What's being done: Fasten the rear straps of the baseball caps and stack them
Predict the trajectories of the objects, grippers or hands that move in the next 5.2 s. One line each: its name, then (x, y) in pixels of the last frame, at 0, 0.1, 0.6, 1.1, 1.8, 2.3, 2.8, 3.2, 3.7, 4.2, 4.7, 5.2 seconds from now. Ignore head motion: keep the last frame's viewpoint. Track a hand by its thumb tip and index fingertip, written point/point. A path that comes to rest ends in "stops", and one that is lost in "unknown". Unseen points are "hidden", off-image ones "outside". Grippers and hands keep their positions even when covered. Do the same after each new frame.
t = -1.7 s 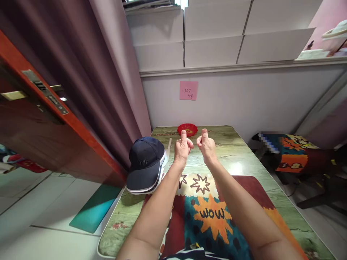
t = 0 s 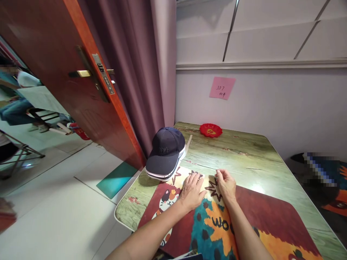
dark navy baseball cap: (166, 149) (166, 149) (166, 149) (171, 150) (193, 138) (212, 159) (214, 160) (218, 167) (220, 162) (224, 163) (223, 169) (233, 173)
left hand: (207, 192)/(205, 179) (206, 192)/(205, 179) (183, 141)/(167, 124) (172, 140)/(159, 129) (192, 132)/(176, 113) (213, 147)/(199, 133) (196, 151)/(201, 153) (201, 158)/(208, 159) (205, 148)/(203, 148) (203, 148)/(205, 148) (201, 152)/(204, 151) (224, 154)/(231, 154)
right hand: (218, 170)/(217, 174) (219, 170)/(217, 174) (219, 170)/(217, 175) (219, 170)/(217, 174) (225, 167)/(218, 167) (219, 172)/(216, 170) (226, 170)/(225, 169) (234, 168)/(227, 166) (230, 170)/(233, 173) (235, 167)/(236, 162) (237, 159)/(232, 155) (231, 171)/(233, 170)

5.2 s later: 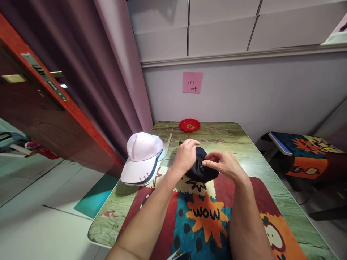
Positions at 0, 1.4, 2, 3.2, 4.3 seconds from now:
dark navy baseball cap: (201, 165) (190, 163) (193, 165) (190, 164) (189, 163)
left hand: (194, 148)/(200, 146) (182, 155)/(183, 156) (186, 159)/(189, 155) (186, 157)/(188, 152) (186, 155)/(183, 150)
right hand: (202, 163)/(205, 161) (201, 148)/(200, 149) (191, 155)/(194, 159) (191, 151)/(192, 155) (190, 151)/(193, 159)

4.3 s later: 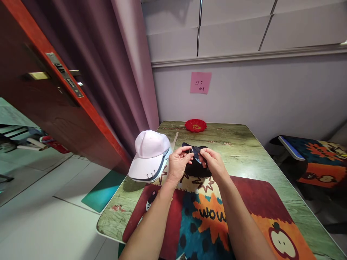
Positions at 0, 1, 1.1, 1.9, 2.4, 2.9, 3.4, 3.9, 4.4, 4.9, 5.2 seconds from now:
left hand: (195, 154)/(192, 148) (196, 157)/(194, 150) (196, 157)/(194, 151) (197, 160)/(196, 153) (194, 157)/(193, 151) (196, 157)/(195, 150) (196, 158)/(196, 152) (196, 159)/(198, 158) (200, 160)/(199, 156) (195, 161)/(198, 154) (198, 158)/(197, 154)
right hand: (199, 149)/(201, 157) (198, 154)/(199, 159) (198, 154)/(199, 159) (199, 152)/(199, 152) (203, 153)/(200, 155) (200, 153)/(199, 158) (199, 151)/(197, 151) (195, 154)/(193, 154) (206, 149)/(206, 150) (203, 152)/(202, 154) (203, 152)/(201, 153)

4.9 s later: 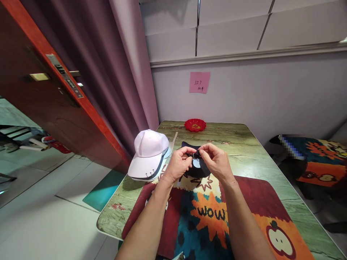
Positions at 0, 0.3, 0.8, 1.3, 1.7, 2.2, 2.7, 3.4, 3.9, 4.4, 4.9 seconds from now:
left hand: (193, 159)/(196, 153) (195, 156)/(195, 152) (198, 158)/(193, 154) (198, 158)/(194, 153) (197, 160)/(195, 154) (195, 160)/(196, 153) (196, 159)/(194, 154) (196, 159)/(192, 154) (195, 158)/(190, 150) (187, 149)/(184, 150) (194, 154)/(192, 159)
right hand: (200, 150)/(199, 152) (200, 151)/(199, 152) (201, 151)/(199, 152) (202, 152)/(199, 152) (200, 154)/(198, 156) (200, 153)/(198, 156) (201, 153)/(198, 152) (199, 156)/(197, 155) (197, 159)/(195, 147) (195, 156)/(194, 150) (193, 158)/(192, 151)

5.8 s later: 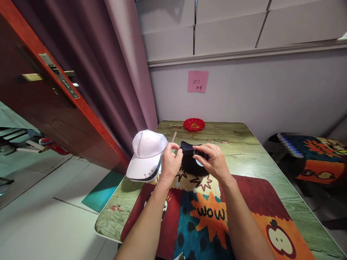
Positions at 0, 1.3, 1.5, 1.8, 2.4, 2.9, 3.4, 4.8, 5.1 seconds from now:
left hand: (183, 150)/(182, 149) (192, 157)/(193, 153) (194, 156)/(194, 151) (193, 157)/(192, 146) (190, 155)/(193, 151) (191, 153)/(193, 151) (192, 155)/(192, 155) (191, 156)/(194, 150) (191, 156)/(194, 151)
right hand: (194, 155)/(193, 149) (198, 151)/(197, 155) (198, 150)/(196, 155) (198, 151)/(198, 157) (195, 154)/(195, 148) stops

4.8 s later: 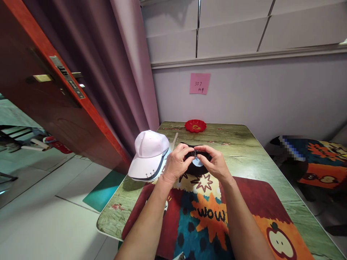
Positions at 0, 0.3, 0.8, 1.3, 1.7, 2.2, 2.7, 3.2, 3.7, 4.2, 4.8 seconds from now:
left hand: (192, 157)/(195, 150) (192, 156)/(195, 151) (194, 158)/(195, 152) (193, 159)/(194, 153) (193, 158)/(195, 153) (194, 158)/(195, 153) (190, 158)/(192, 150) (191, 156)/(188, 156) (189, 157)/(189, 158) (186, 156)/(185, 159) (191, 156)/(193, 152)
right hand: (198, 155)/(195, 149) (197, 155)/(194, 149) (198, 153)/(198, 158) (196, 153)/(197, 159) (195, 153)/(196, 160) (195, 154)/(197, 155) (196, 155)/(196, 151) (196, 154)/(192, 149) (192, 158)/(191, 152) (193, 157)/(191, 152) (195, 157)/(195, 145)

